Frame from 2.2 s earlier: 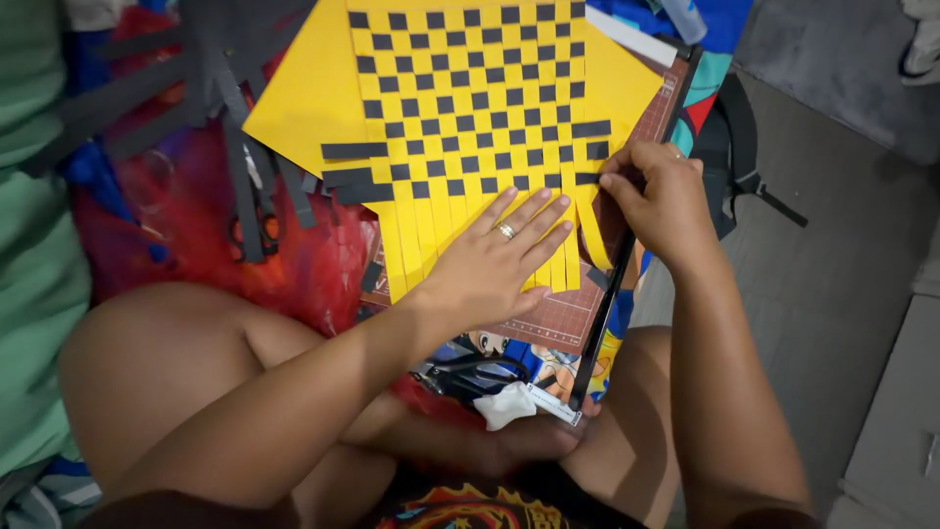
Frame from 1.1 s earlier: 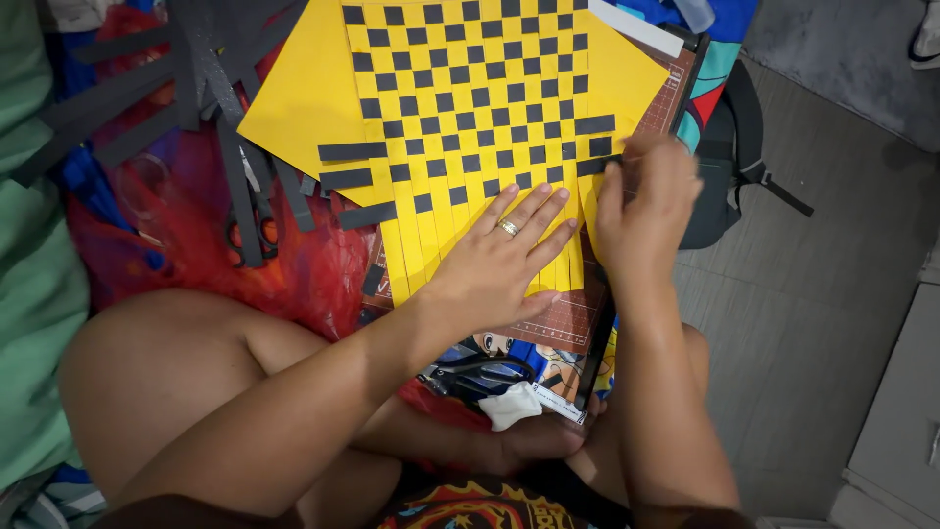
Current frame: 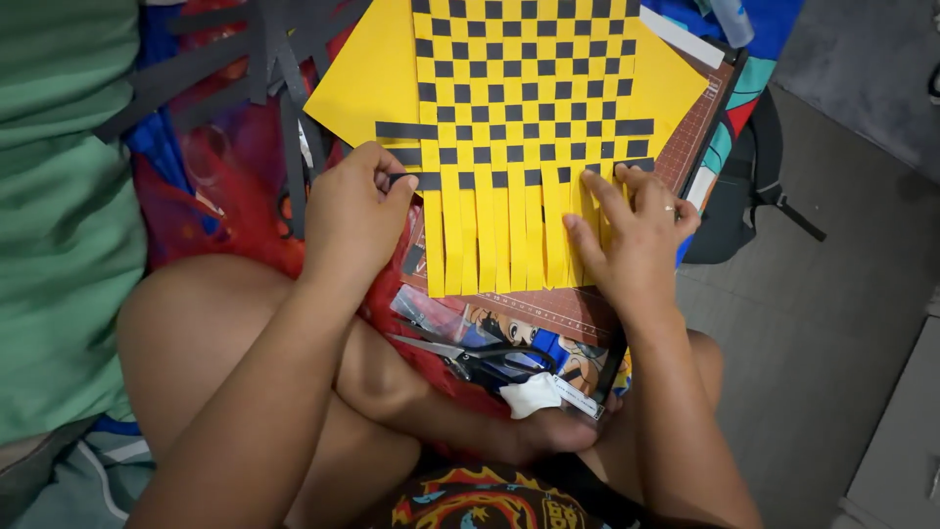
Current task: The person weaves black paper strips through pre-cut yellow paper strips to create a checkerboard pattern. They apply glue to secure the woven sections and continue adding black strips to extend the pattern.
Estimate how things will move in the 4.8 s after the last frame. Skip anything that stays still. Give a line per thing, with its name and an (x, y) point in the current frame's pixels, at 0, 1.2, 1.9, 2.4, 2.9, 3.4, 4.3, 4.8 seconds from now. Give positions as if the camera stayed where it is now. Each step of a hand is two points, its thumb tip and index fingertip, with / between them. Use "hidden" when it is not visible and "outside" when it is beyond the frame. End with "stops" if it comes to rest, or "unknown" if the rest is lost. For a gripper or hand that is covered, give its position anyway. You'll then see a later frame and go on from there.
left hand: (413, 179)/(396, 178) (590, 295)/(603, 221) (583, 294)/(601, 204) (581, 293)/(602, 205) (583, 296)/(604, 206) (584, 296)/(603, 206) (410, 180)/(388, 162) (400, 175)/(381, 180)
right hand: (574, 220)/(593, 180) (652, 189)/(666, 160) (657, 179)/(675, 161) (662, 175)/(674, 169) (657, 162)/(672, 157) (659, 157)/(673, 154) (584, 212)/(594, 179) (574, 219)/(585, 181)

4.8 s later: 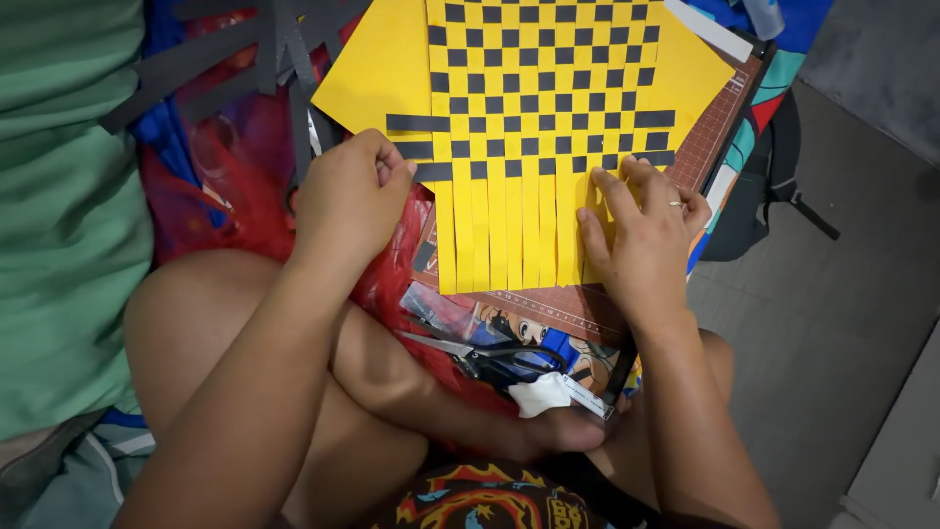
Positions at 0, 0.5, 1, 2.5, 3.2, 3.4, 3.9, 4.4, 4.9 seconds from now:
clear glue pen: (762, 15) (762, 15) (762, 15) (762, 15) (762, 15) (762, 15) outside (754, 137) (766, 140)
left hand: (410, 167)/(391, 172) (408, 161)/(391, 169) (417, 168)/(396, 139) (586, 243)/(608, 166) (602, 229)/(623, 164) (606, 228)/(619, 168) (606, 216)/(619, 169) (623, 200)/(627, 178) (633, 161)/(635, 137)
right hand: (587, 213)/(599, 174) (585, 215)/(597, 177) (586, 214)/(596, 179) (629, 216)/(643, 173) (659, 209)/(642, 170) (691, 169)/(704, 144) outside (677, 160)/(686, 147) (675, 145)/(682, 143)

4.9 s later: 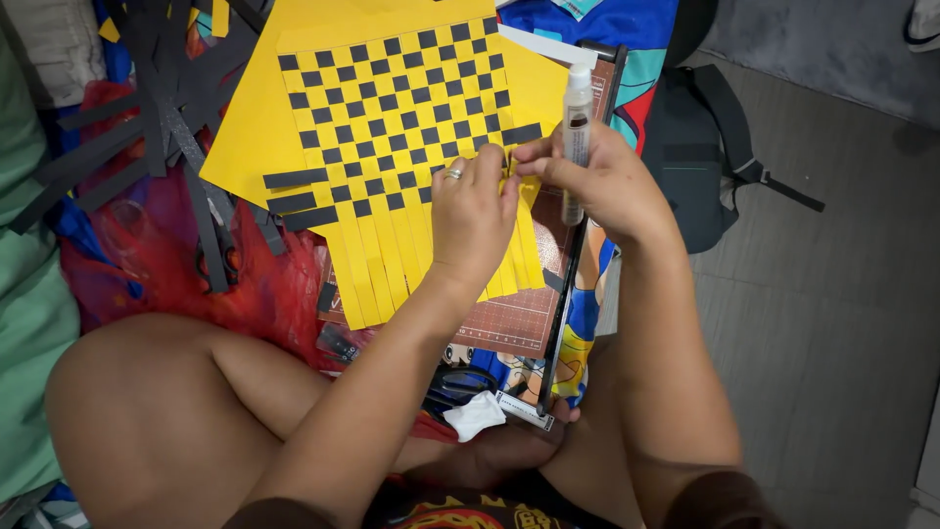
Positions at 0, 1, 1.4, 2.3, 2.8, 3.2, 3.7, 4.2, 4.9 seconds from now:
clear glue pen: (576, 144) (614, 175) (581, 162) (559, 134) (560, 134) (557, 129) (597, 173) (606, 176) (610, 165)
left hand: (514, 180)/(502, 161) (505, 188)/(509, 174) (504, 189)/(510, 177) (508, 214)/(506, 169) (507, 216)/(508, 171) (528, 191)/(507, 170) (511, 181)/(509, 173) stops
right hand: (536, 160)/(547, 156) (587, 194)/(605, 167) (547, 186)/(564, 159) (540, 162)/(554, 135) (541, 161)/(555, 132) (526, 162)/(544, 131) (582, 194)/(590, 161) (576, 194)/(572, 164) (581, 180)/(566, 159)

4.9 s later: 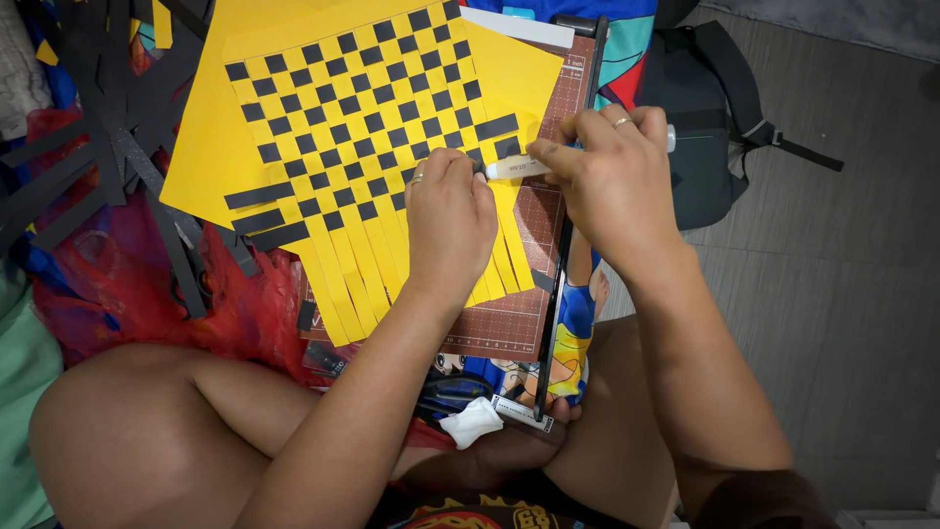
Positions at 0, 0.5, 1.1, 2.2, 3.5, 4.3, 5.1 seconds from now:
clear glue pen: (566, 159) (573, 162) (570, 166) (521, 135) (519, 120) (603, 207) (551, 246)
left hand: (480, 177)/(474, 173) (482, 178)/(477, 174) (481, 179)/(476, 175) (473, 217)/(479, 171) (479, 217)/(481, 170) (456, 267)/(462, 224) (459, 261)/(462, 216)
right hand: (555, 171)/(535, 149) (561, 182)/(556, 144) (549, 182)/(540, 153) (504, 165)/(534, 138) (492, 161)/(539, 121) (559, 236)/(571, 232) (505, 256)/(507, 231)

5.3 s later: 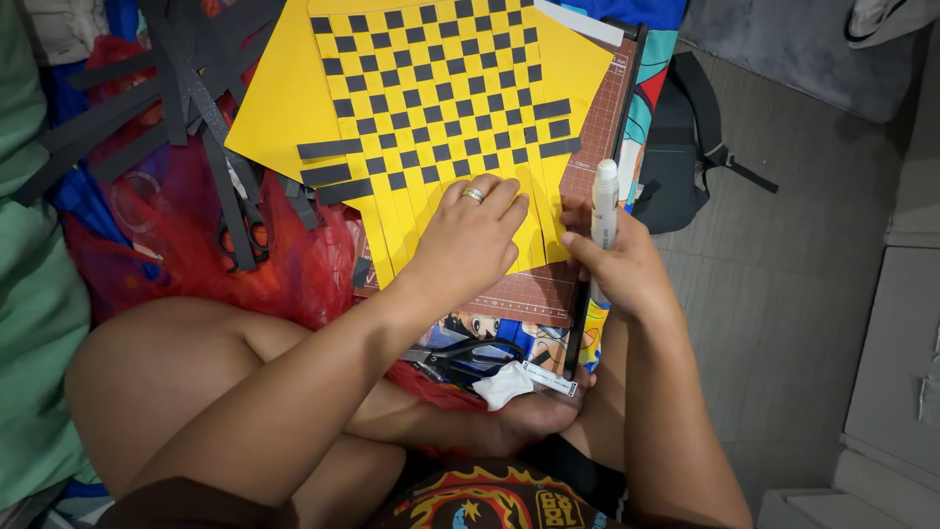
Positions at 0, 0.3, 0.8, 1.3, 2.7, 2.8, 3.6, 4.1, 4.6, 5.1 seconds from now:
clear glue pen: (604, 231) (604, 233) (638, 154) (716, 189) (609, 140) (659, 141) (731, 180) (749, 191) (742, 200) (687, 195)
left hand: (507, 242)/(520, 199) (512, 234)/(520, 200) (535, 158)/(536, 141) (531, 138)/(527, 112) (519, 162)/(531, 125) (517, 161)/(530, 126) (534, 190)/(575, 143) (498, 243)/(555, 219) (528, 212)/(574, 173) (534, 267)/(528, 180)
right hand: (565, 239)/(566, 210) (565, 247)/(564, 216) (613, 185)/(642, 134) (698, 184)/(708, 149) (566, 134)/(581, 135) (623, 120)/(624, 129) (750, 165)/(712, 163) (779, 181)/(736, 177) (768, 192)/(726, 186) (718, 184)/(678, 182)

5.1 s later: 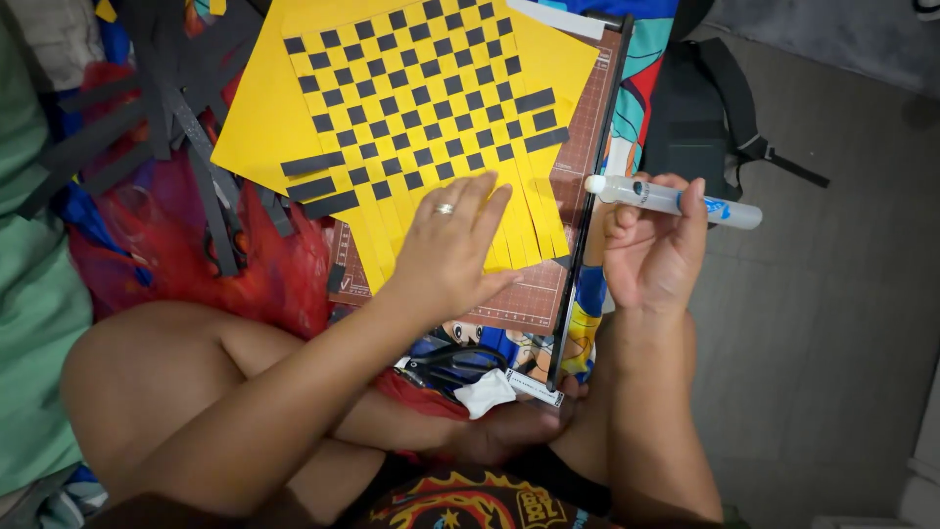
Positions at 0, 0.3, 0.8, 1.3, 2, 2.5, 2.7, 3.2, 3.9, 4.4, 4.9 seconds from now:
clear glue pen: (674, 201) (651, 205) (638, 203) (609, 199) (532, 158) (627, 158) (660, 173) (673, 181) (690, 180) (681, 178) (613, 185)
yellow slitted sheet with woven checkerboard: (426, 132) (421, 135) (418, 137) (416, 136) (403, 133) (407, 135) (412, 132) (426, 128) (426, 128) (426, 128) (406, 132)
left hand: (515, 276)/(503, 189) (515, 230)/(506, 200) (481, 192)/(499, 155) (479, 139)/(466, 146) (466, 136)/(459, 142) (467, 143)/(463, 147) (462, 162)/(475, 156) (471, 189)/(489, 148) (467, 188)/(497, 144) (492, 272)/(474, 200) (442, 152)/(426, 150)
right hand: (707, 189)/(665, 188) (683, 189)/(641, 188) (664, 186)/(623, 188) (589, 184)/(590, 177) (482, 152)/(504, 147) (650, 134)/(621, 145) (693, 156)/(655, 164) (707, 168)/(668, 171) (726, 171)/(685, 176) (713, 168)/(674, 168) (612, 171)/(595, 171)

